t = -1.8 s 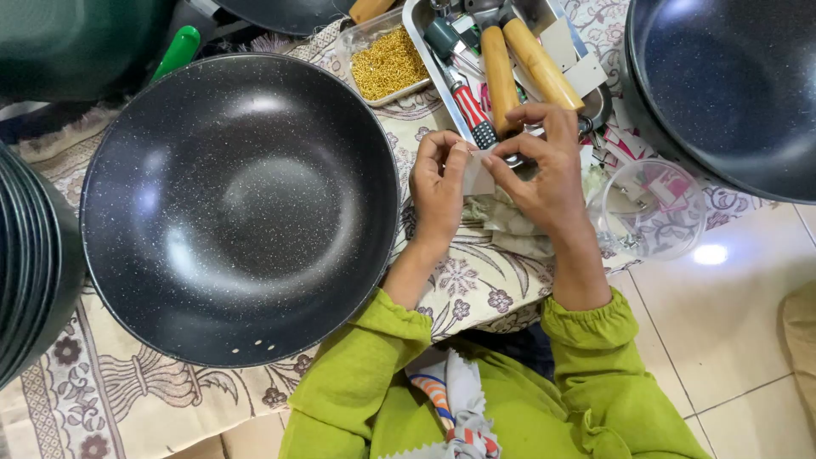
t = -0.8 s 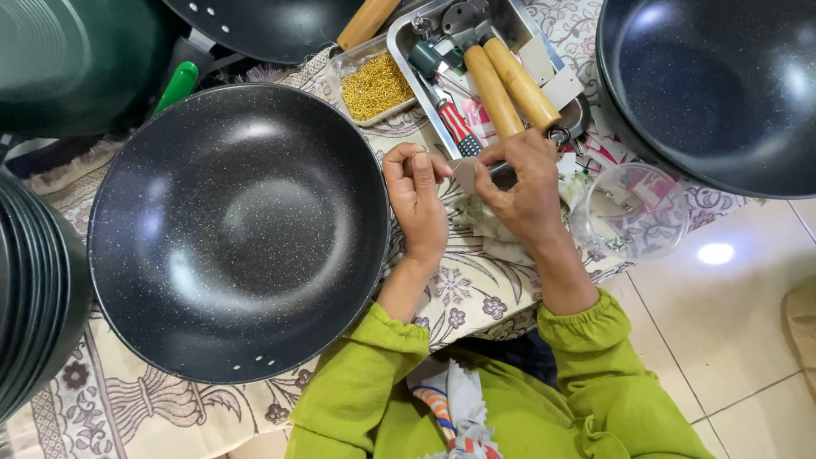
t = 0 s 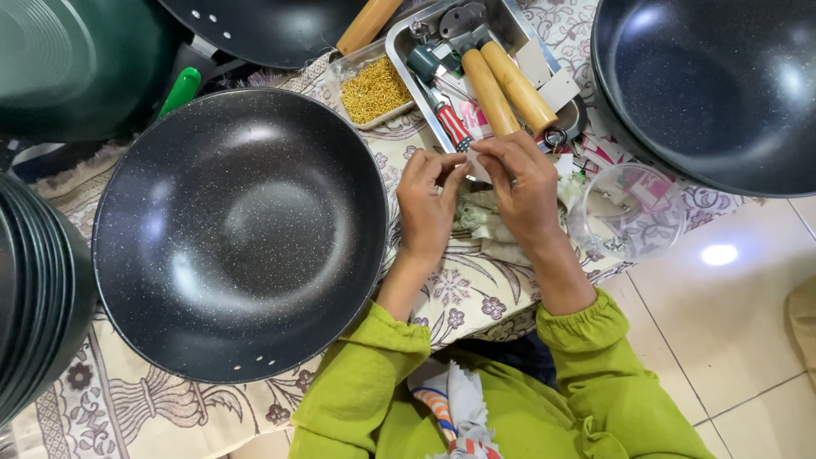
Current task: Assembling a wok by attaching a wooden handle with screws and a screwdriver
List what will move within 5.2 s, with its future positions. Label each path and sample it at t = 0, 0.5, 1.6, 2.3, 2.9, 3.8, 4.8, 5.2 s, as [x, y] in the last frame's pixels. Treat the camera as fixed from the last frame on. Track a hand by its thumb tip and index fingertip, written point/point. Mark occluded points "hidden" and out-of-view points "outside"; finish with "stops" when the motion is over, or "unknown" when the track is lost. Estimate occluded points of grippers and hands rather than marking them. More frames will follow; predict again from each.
small white packet: [477, 166] [475, 172] [495, 167] [474, 179] hidden hidden [490, 211] [490, 209]
left hand: [473, 165]/[467, 157] [466, 167]/[463, 163] [470, 167]/[468, 167] [439, 141]/[436, 139] [433, 139]/[429, 135] [411, 108]/[410, 101] [458, 190]/[444, 148] [457, 241]/[457, 210]
right hand: [480, 149]/[471, 141] [463, 160]/[461, 150] [479, 164]/[481, 146] [468, 185]/[461, 167] [505, 226]/[496, 212] [480, 206]/[471, 193] [475, 227]/[466, 208] [490, 243]/[488, 222]

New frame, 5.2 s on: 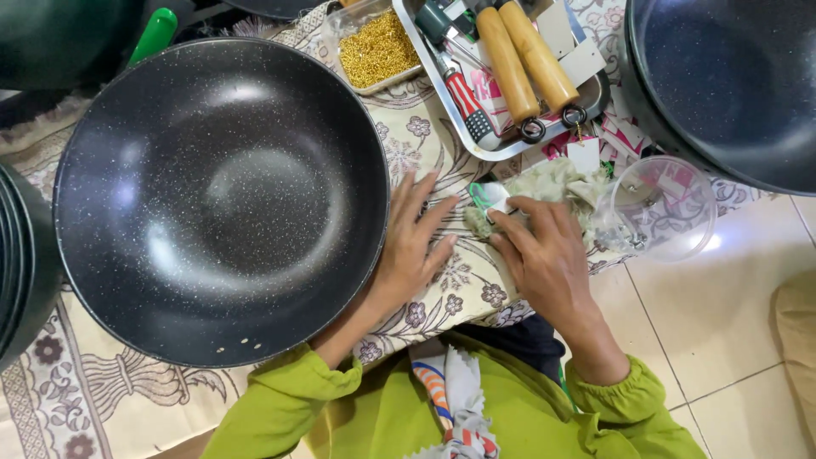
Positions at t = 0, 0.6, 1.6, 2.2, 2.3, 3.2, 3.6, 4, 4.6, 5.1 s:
small white packet: [495, 196] [500, 177] stops
left hand: [457, 229]/[458, 195] [448, 241]/[444, 194] [431, 224]/[436, 181] [428, 239]/[421, 170] [430, 235]/[427, 175] [432, 236]/[420, 174] [425, 231]/[415, 168] [429, 229]/[425, 173] [439, 226]/[441, 181] [441, 231]/[446, 187]
right hand: [492, 233]/[491, 211] [483, 212]/[479, 198] [476, 205]/[467, 197] [442, 241]/[436, 214] [447, 234]/[444, 203] [452, 236]/[450, 205] [453, 234]/[449, 201] [452, 234]/[448, 203] [457, 229]/[456, 212] [457, 228]/[454, 211]

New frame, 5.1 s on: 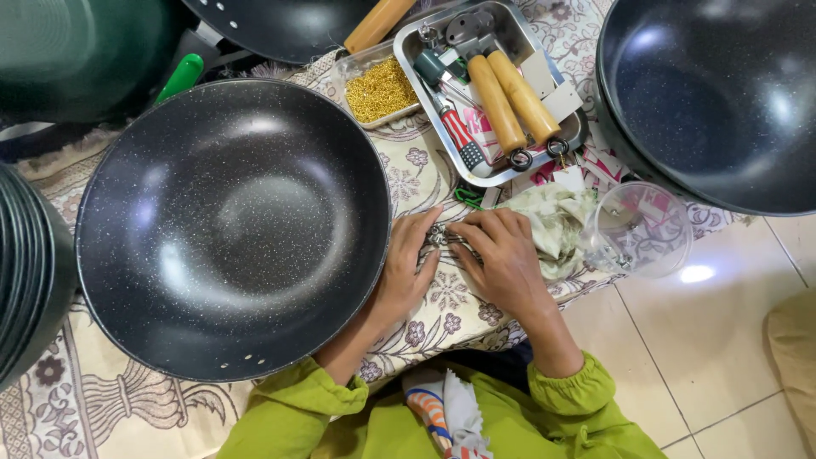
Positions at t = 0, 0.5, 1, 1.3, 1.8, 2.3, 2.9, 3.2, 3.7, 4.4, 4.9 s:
left hand: [438, 248]/[441, 205] [437, 249]/[440, 208] [441, 254]/[443, 215] [441, 254]/[444, 214] [442, 253]/[445, 213] [441, 252]/[445, 214] [442, 254]/[446, 215] [441, 254]/[445, 215] [441, 254]/[446, 214] [429, 253]/[428, 200] [419, 251]/[427, 196]
right hand: [452, 244]/[449, 228] [497, 164]/[505, 145] [496, 149]/[508, 111] [494, 148]/[506, 113] [499, 147]/[507, 110] [530, 122]/[536, 94] [526, 117]/[541, 98] [525, 114]/[538, 94] [525, 113]/[537, 91] [432, 248]/[434, 225] [433, 241]/[430, 233]

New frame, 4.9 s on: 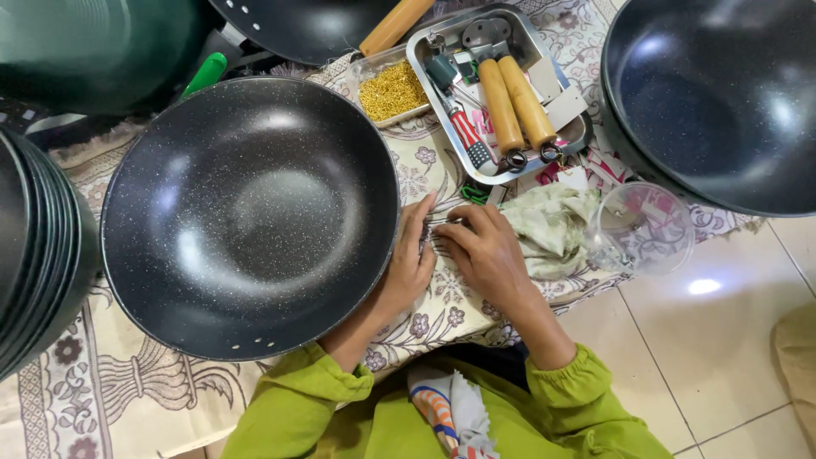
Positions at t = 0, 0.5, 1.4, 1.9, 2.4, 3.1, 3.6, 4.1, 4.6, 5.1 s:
wooden handle with black bracket: [498, 102] [498, 102] [508, 87] [501, 280] [474, 361] [476, 381] [492, 377] [491, 378] [488, 361] [490, 343]
left hand: [426, 246]/[435, 192] [464, 223]/[462, 177] [472, 247]/[477, 201] [391, 282]/[450, 204] [432, 291]/[474, 292] [427, 323]/[448, 320] [454, 354]/[453, 293] [453, 360]/[454, 360] [412, 304]/[445, 326] [416, 313]/[423, 264]
right hand: [440, 237]/[437, 229] [498, 149]/[512, 122] [516, 128]/[525, 91] [538, 331]/[507, 278] [508, 381]/[482, 331] [508, 401]/[484, 349] [524, 391]/[490, 345] [523, 393]/[486, 345] [519, 383]/[503, 325] [513, 361]/[524, 329]

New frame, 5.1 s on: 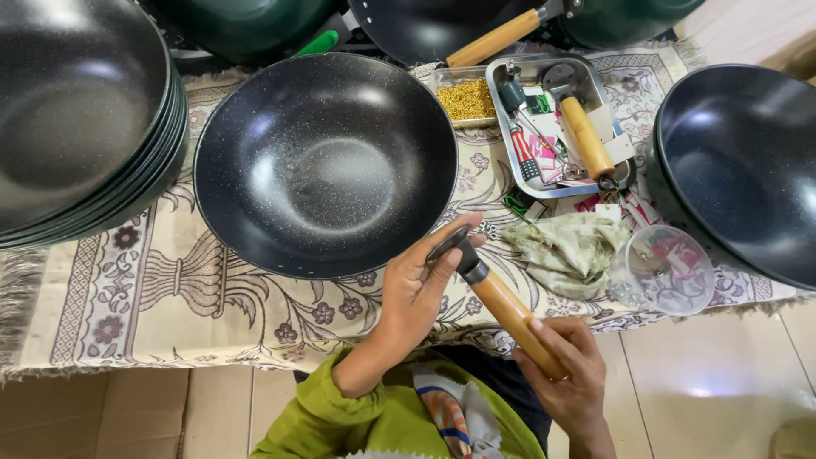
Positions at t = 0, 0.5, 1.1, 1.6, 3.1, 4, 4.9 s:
wooden handle with black bracket: [507, 310] [474, 347] [489, 344] [499, 345] [542, 274] [546, 142] [558, 155]
left hand: [460, 251]/[472, 218] [468, 261]/[461, 254] [456, 255]/[478, 242] [475, 261]/[456, 258] [444, 252]/[446, 229] [371, 299]/[387, 292] [264, 266]/[235, 234]
right hand: [517, 350]/[535, 319] [483, 399]/[464, 335] [498, 385]/[473, 330] [514, 398]/[478, 340] [532, 311]/[557, 265] [541, 167]/[553, 142] [428, 219]/[440, 168]

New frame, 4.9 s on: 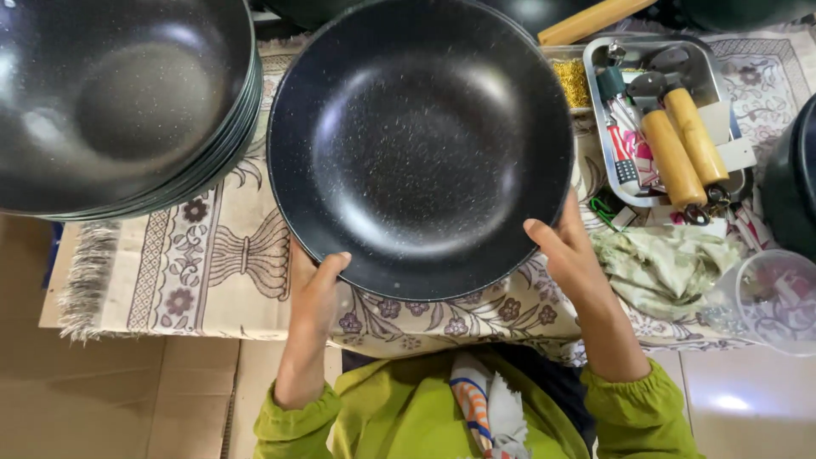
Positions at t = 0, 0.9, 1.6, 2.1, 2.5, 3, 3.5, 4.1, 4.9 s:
green wok with speckled black interior: [421, 148] [558, 186] [396, 239] [418, 266] [430, 208] [436, 160] [426, 163] [433, 170] [444, 176]
wooden handle with black bracket: [671, 153] [671, 153] [671, 153] [671, 153] [671, 153] [671, 153] [668, 152] [697, 152] [616, 313]
left hand: [351, 256]/[321, 218] [424, 273]/[411, 252] [474, 348]/[536, 349] [418, 380]/[401, 316] [420, 306]/[415, 266] [441, 252]/[422, 285] [405, 252]/[420, 240] [427, 262]/[438, 267] [452, 272]/[457, 258]
right hand: [526, 219]/[546, 164] [664, 311]/[707, 254] [582, 232]/[547, 221] [558, 219]/[533, 224] [597, 191]/[577, 190] [690, 187]/[717, 163] [661, 181]/[705, 161] [688, 192]/[728, 163] [650, 367]/[615, 310]

